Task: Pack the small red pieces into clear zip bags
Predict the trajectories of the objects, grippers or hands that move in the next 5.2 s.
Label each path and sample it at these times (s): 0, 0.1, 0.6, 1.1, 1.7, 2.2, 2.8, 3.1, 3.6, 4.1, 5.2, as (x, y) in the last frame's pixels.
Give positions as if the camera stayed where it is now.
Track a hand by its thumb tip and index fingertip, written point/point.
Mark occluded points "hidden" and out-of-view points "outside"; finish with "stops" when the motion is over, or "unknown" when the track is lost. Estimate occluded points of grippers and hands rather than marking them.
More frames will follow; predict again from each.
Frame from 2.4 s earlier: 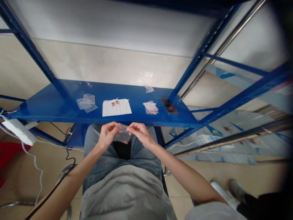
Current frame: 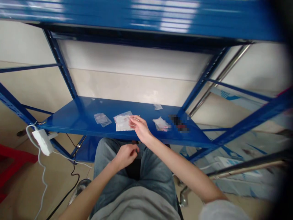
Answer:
clear zip bag: (125, 119) (131, 134) (135, 147) (138, 150) hidden hidden (126, 147) (125, 143) (125, 139) stops
left hand: (135, 153)/(138, 152) (137, 147)/(138, 140) (136, 144)/(137, 137) (140, 152)/(144, 149) (136, 158)/(144, 149) (136, 163)/(140, 161) (130, 146)/(131, 146) (132, 143)/(132, 142) (132, 137)/(133, 137) (134, 140)/(134, 138) (132, 138)/(132, 138)
right hand: (131, 118)/(130, 117) (139, 129)/(139, 128) (138, 152)/(138, 151) (143, 150)/(138, 147) (140, 162)/(133, 162) (138, 168)/(137, 169) (144, 146)/(136, 138) (135, 120)/(132, 118) (131, 117)/(130, 117) (130, 118)/(131, 118) (133, 115)/(130, 114)

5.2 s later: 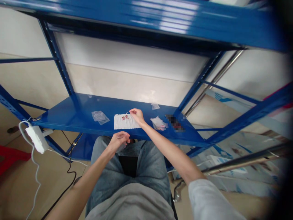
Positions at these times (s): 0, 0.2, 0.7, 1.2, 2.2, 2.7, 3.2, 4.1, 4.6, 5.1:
clear zip bag: (122, 138) (121, 140) (121, 141) (121, 139) (122, 139) (122, 142) (121, 139) (120, 136) (121, 141) (125, 144)
small red piece: (127, 117) (127, 117) (127, 117) (127, 117) (127, 117) (127, 117) (127, 117) (127, 117) (127, 117) (127, 134)
left hand: (130, 136)/(130, 137) (129, 135)/(129, 137) (130, 137)/(130, 138) (130, 138)/(129, 139) (129, 135)/(130, 136) (131, 138)/(131, 138) (129, 136)/(128, 137) (127, 134)/(127, 133) (130, 139)/(130, 138) (133, 143)/(133, 143)
right hand: (131, 113)/(129, 113) (130, 115)/(128, 115) (128, 116)/(128, 116) (128, 114)/(128, 114) (128, 115)/(127, 115) (126, 117)/(127, 117) (123, 121)/(123, 122) (127, 118)/(128, 118) (126, 117)/(126, 117) (128, 137)/(127, 138)

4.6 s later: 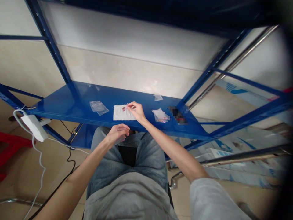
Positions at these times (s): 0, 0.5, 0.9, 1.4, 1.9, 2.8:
clear zip bag: (121, 131) (125, 135) (135, 132) (137, 128) (137, 127) (137, 136)
small red piece: (127, 106) (127, 125) (130, 128) (133, 132) (138, 134) (139, 141)
left hand: (130, 129)/(130, 128) (133, 134)/(133, 133) (137, 139)/(138, 137) (137, 135)/(134, 135) (138, 134)/(136, 137) (135, 131)/(134, 134)
right hand: (127, 107)/(127, 107) (127, 128)/(126, 129) (142, 128)/(140, 130) (138, 136)/(137, 137) (141, 132)/(138, 133) (142, 131)/(138, 136)

